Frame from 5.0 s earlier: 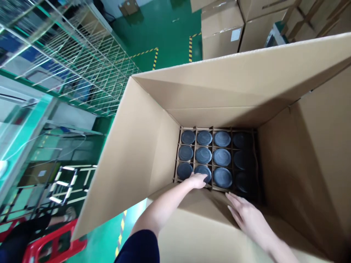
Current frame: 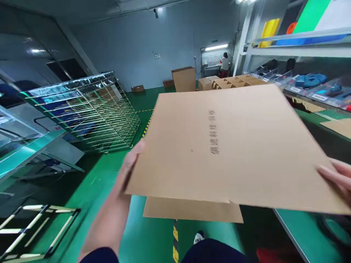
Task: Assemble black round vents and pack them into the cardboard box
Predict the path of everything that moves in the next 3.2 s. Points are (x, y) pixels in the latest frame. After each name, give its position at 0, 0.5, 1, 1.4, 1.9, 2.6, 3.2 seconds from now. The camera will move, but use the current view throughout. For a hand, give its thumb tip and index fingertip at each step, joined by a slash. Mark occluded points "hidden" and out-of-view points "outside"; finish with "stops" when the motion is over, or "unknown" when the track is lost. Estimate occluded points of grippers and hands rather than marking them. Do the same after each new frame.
flat printed cardboard sheet: (225, 146) (193, 135) (167, 125) (178, 126) (187, 133) (189, 160) (189, 164)

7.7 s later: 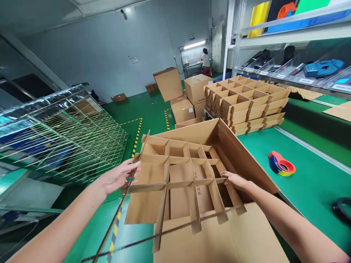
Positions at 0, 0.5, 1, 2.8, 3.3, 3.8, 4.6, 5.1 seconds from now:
cardboard divider grid: (178, 183) (188, 181) (198, 183) hidden hidden hidden hidden hidden
left hand: (140, 163)/(137, 160) (160, 168)/(160, 169) (166, 177)/(163, 173) unknown
right hand: (227, 184)/(221, 181) (228, 174)/(229, 176) (232, 181)/(229, 186) outside unknown

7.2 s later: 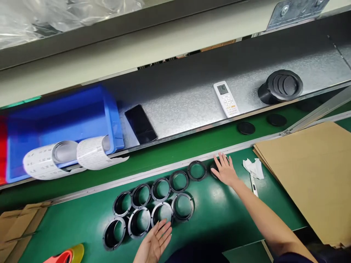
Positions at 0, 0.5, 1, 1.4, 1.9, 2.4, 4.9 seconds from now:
black round louvered vent: (246, 128) (244, 126) (204, 142) (147, 225) outside outside hidden
right hand: (212, 168)/(214, 154) (239, 132)/(238, 132) (207, 145)/(206, 146) (155, 253)/(145, 255) outside/(139, 259) outside unknown

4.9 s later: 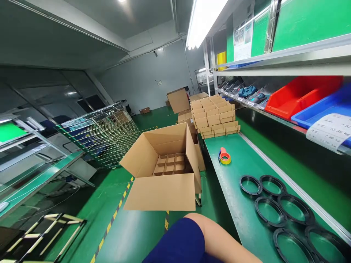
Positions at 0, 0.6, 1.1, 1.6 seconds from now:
black round louvered vent: hidden (158, 163) (160, 156) (162, 159)

